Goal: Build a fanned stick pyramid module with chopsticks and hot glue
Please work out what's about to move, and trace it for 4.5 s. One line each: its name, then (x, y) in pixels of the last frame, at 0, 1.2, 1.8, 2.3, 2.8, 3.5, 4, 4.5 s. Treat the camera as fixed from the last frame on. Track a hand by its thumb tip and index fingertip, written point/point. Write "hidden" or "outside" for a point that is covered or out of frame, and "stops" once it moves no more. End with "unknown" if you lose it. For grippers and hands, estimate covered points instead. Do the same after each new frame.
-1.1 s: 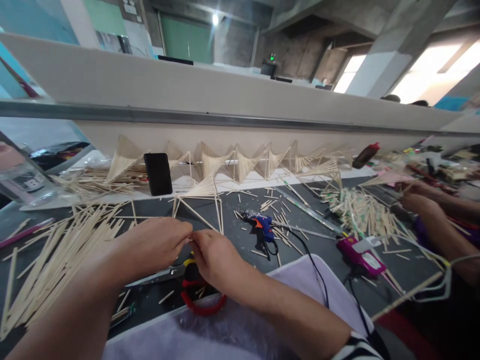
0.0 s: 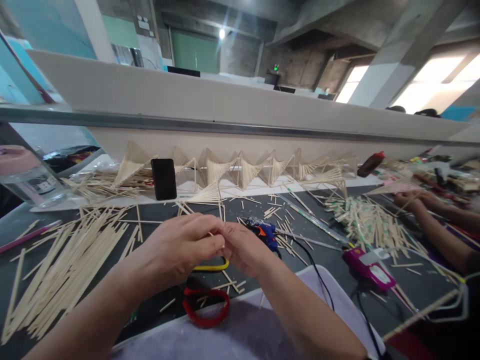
fanned stick pyramid module: (205, 200) (205, 200) (205, 200) (205, 200) (205, 200) (202, 209) (200, 210) (197, 200)
right hand: (215, 223)/(203, 240) (217, 207)/(214, 211) (215, 207)/(213, 212) (213, 206)/(218, 201) (219, 205)/(222, 197) (219, 204)/(219, 204) (217, 207)/(217, 209) (217, 202)/(217, 204)

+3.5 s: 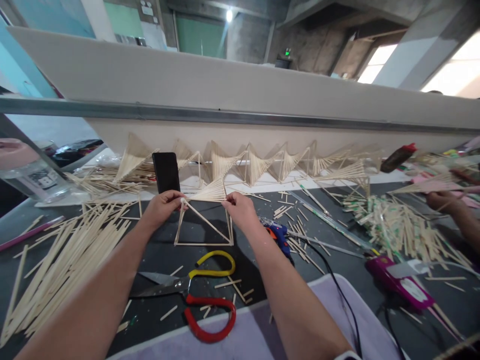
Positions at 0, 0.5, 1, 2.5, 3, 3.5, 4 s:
fanned stick pyramid module: (205, 211) (202, 212) (198, 202) (205, 211) (208, 213) stops
left hand: (185, 201)/(186, 198) (184, 201)/(184, 198) (178, 190)/(174, 190) (186, 200)/(185, 198) (190, 201)/(186, 201) stops
right hand: (224, 202)/(224, 202) (222, 206)/(222, 208) (222, 202)/(222, 203) (223, 206)/(227, 206) (225, 208)/(228, 207) (226, 207)/(228, 209) (228, 206)/(231, 214)

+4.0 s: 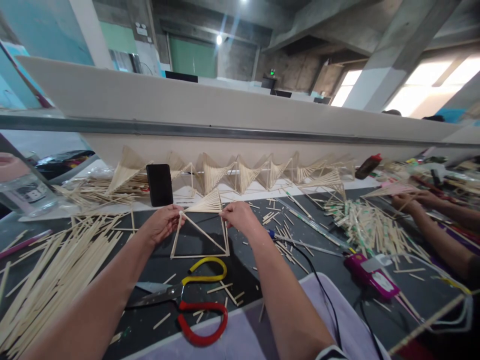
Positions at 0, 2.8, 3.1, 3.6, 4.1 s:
blue hot glue gun: (270, 235) (270, 235) (268, 235) (266, 209) (264, 194)
short cut wooden stick: hidden (189, 203) (213, 212) (203, 209) (203, 218)
left hand: (185, 213)/(182, 212) (193, 191)/(197, 187) (217, 200)/(219, 207) (213, 199)/(215, 205) (215, 204)/(219, 210)
right hand: (220, 214)/(223, 221) (268, 225)/(273, 234) (259, 234)/(266, 240) (260, 218)/(257, 213) (244, 207)/(241, 204)

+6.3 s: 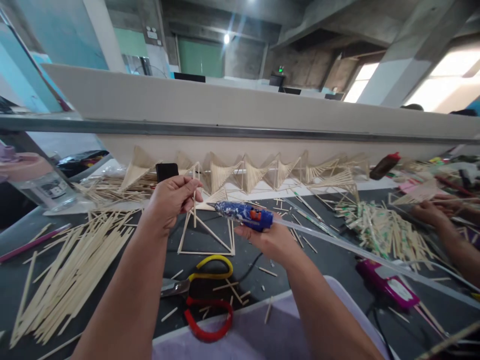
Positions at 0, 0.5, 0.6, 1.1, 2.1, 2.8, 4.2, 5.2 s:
blue hot glue gun: (245, 214) (233, 227) (233, 226) (236, 224) (243, 217) (266, 199) (241, 219) (273, 215)
short cut wooden stick: (194, 197) (189, 192) (189, 192) (191, 192) (195, 198) (215, 218) (193, 191) (200, 193)
left hand: (200, 182)/(202, 186) (193, 177)/(193, 181) (194, 177)/(194, 181) (194, 177)/(194, 182) (202, 182)/(201, 189) (229, 202)/(223, 213) (194, 176)/(194, 183) (204, 181)/(204, 181)
right hand: (235, 228)/(242, 226) (224, 242)/(237, 239) (224, 241)/(237, 238) (225, 239)/(236, 236) (236, 228)/(238, 225) (253, 208)/(254, 211) (231, 232)/(231, 227) (262, 201)/(261, 212)

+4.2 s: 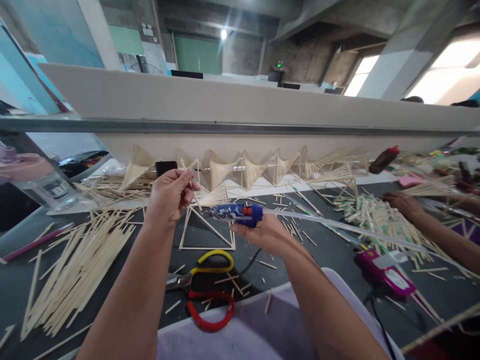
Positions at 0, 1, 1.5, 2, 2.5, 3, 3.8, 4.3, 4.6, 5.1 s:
blue hot glue gun: (239, 213) (271, 210) (292, 174) (275, 245) (283, 243) stops
left hand: (193, 172)/(193, 179) (202, 177)/(202, 177) unknown
right hand: (231, 227)/(230, 221) (261, 197)/(260, 208) (282, 183)/(285, 186) (283, 258)/(282, 255) (261, 214)/(259, 213) (243, 195)/(238, 195) (236, 207)/(229, 205) (239, 199)/(235, 202) (238, 196)/(240, 205) (231, 210)/(227, 205)

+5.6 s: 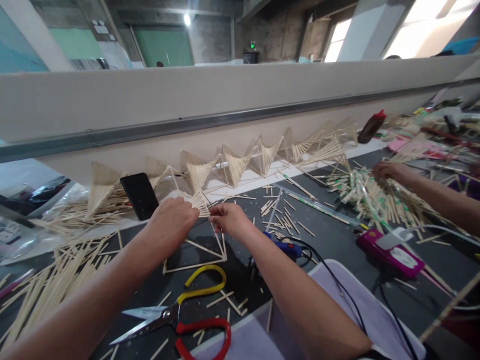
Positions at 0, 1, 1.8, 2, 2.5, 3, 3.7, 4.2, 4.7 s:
fanned stick pyramid module: (199, 229) (195, 229) (169, 238) (170, 237) (172, 240) (165, 237) (160, 243) (159, 249) (167, 243)
short cut wooden stick: hidden (196, 213) (173, 231) (173, 230) (174, 232) (170, 234) (166, 241) (164, 245) (171, 238)
left hand: (189, 219)/(190, 223) (179, 212)/(182, 215) (134, 246)/(143, 240) (141, 243)/(144, 243) (142, 239)/(153, 245) (134, 240)/(148, 255) (127, 245)/(122, 215) (126, 255)/(128, 218) (137, 246)/(137, 219)
right hand: (210, 220)/(207, 215) (208, 216)/(206, 220) (199, 225)/(194, 225) (200, 225)/(195, 225) (200, 227)/(195, 227) (200, 231)/(194, 227) (198, 235)/(192, 233) (196, 236)/(190, 236) (199, 229)/(193, 228)

